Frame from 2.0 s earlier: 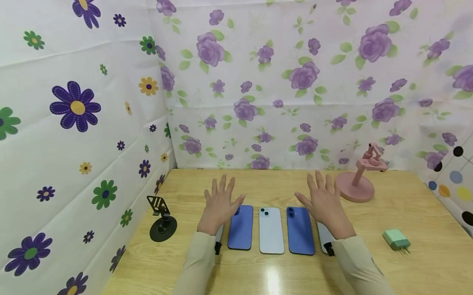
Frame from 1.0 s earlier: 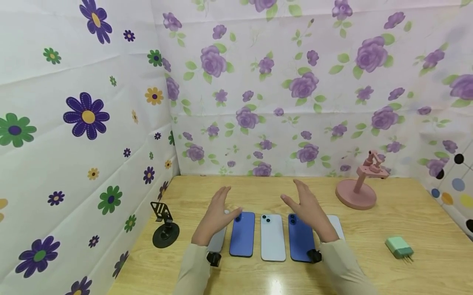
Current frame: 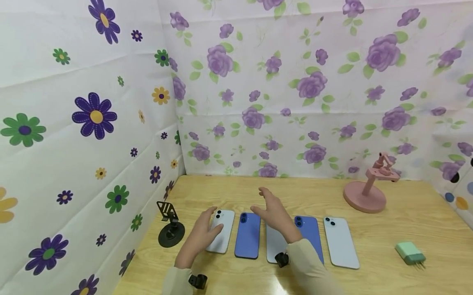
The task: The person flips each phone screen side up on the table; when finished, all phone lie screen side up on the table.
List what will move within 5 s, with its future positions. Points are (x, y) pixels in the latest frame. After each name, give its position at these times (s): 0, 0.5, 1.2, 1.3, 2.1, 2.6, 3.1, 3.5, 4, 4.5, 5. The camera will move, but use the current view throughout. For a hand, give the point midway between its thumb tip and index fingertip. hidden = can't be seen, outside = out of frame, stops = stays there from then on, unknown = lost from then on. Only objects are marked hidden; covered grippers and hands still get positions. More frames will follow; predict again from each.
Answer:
left hand: (218, 213) (210, 224) (212, 235) (213, 236) (214, 237) (216, 236) (221, 229) (219, 226) (215, 226) (215, 222) (211, 226)
right hand: (252, 195) (236, 206) (226, 213) (225, 214) (228, 209) (231, 206) (228, 207) (228, 205) (225, 213) (220, 219) (222, 220)

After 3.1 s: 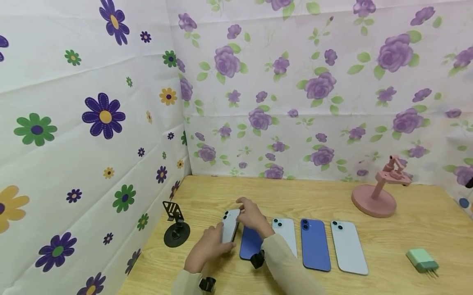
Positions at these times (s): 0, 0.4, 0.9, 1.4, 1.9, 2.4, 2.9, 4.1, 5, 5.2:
left hand: (227, 231) (224, 227) (221, 227) (220, 223) (216, 228) (217, 223) (219, 226) (235, 219) (248, 239) (247, 238)
right hand: (233, 208) (234, 207) (230, 214) (225, 220) (227, 221) (228, 219) (228, 220) (246, 209) (254, 211) (255, 212)

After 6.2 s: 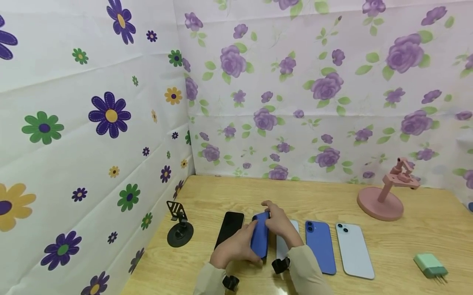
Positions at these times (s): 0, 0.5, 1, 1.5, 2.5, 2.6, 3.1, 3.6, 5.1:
left hand: (258, 235) (260, 228) (260, 225) (258, 225) (254, 228) (254, 228) (246, 222) (246, 223) (251, 220)
right hand: (262, 210) (262, 209) (261, 207) (258, 210) (255, 217) (255, 218) (257, 218) (257, 218) (259, 211)

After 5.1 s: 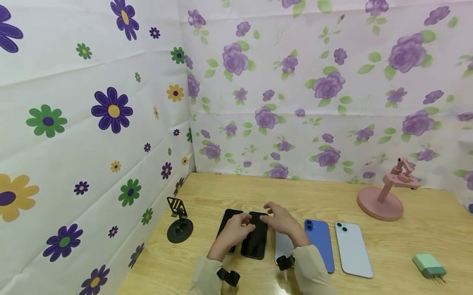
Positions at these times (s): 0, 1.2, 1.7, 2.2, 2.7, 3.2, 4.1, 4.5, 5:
pale blue phone: (286, 243) (286, 243) (289, 243) (289, 243) (289, 242) (289, 241) (285, 238) stops
left hand: (251, 218) (279, 236) (281, 242) (283, 244) (284, 244) (283, 243) (286, 233) (280, 229) (279, 230)
right hand: (259, 209) (285, 213) (284, 214) (284, 214) (286, 210) (286, 208) (286, 205) (281, 211) (280, 219)

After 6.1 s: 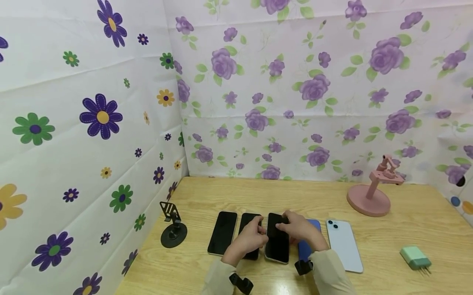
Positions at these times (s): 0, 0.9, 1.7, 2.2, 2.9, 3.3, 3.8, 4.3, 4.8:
left hand: (262, 225) (267, 225) (289, 218) (298, 231) (306, 244) (307, 246) (306, 246) (306, 245) (310, 238)
right hand: (276, 219) (279, 212) (297, 205) (301, 213) (304, 214) (304, 214) (305, 215) (308, 212) (305, 207)

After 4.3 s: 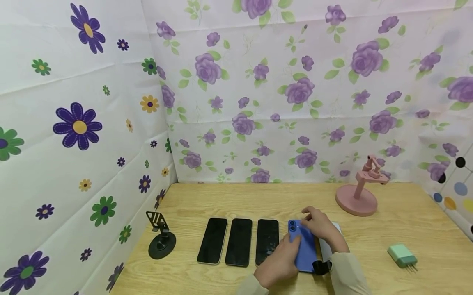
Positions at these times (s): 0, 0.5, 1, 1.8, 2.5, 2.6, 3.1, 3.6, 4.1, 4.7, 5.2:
blue phone: (303, 245) (301, 242) (296, 241) (287, 239) (293, 241) (293, 241) (295, 243) stops
left hand: (296, 248) (299, 240) (294, 234) (287, 230) (282, 233) (280, 230) (279, 229) (283, 231) (289, 228) (314, 229) (329, 242)
right hand: (297, 214) (295, 209) (291, 208) (284, 216) (289, 220) (290, 220) (292, 220) (293, 220) (300, 210) (319, 206) (323, 212)

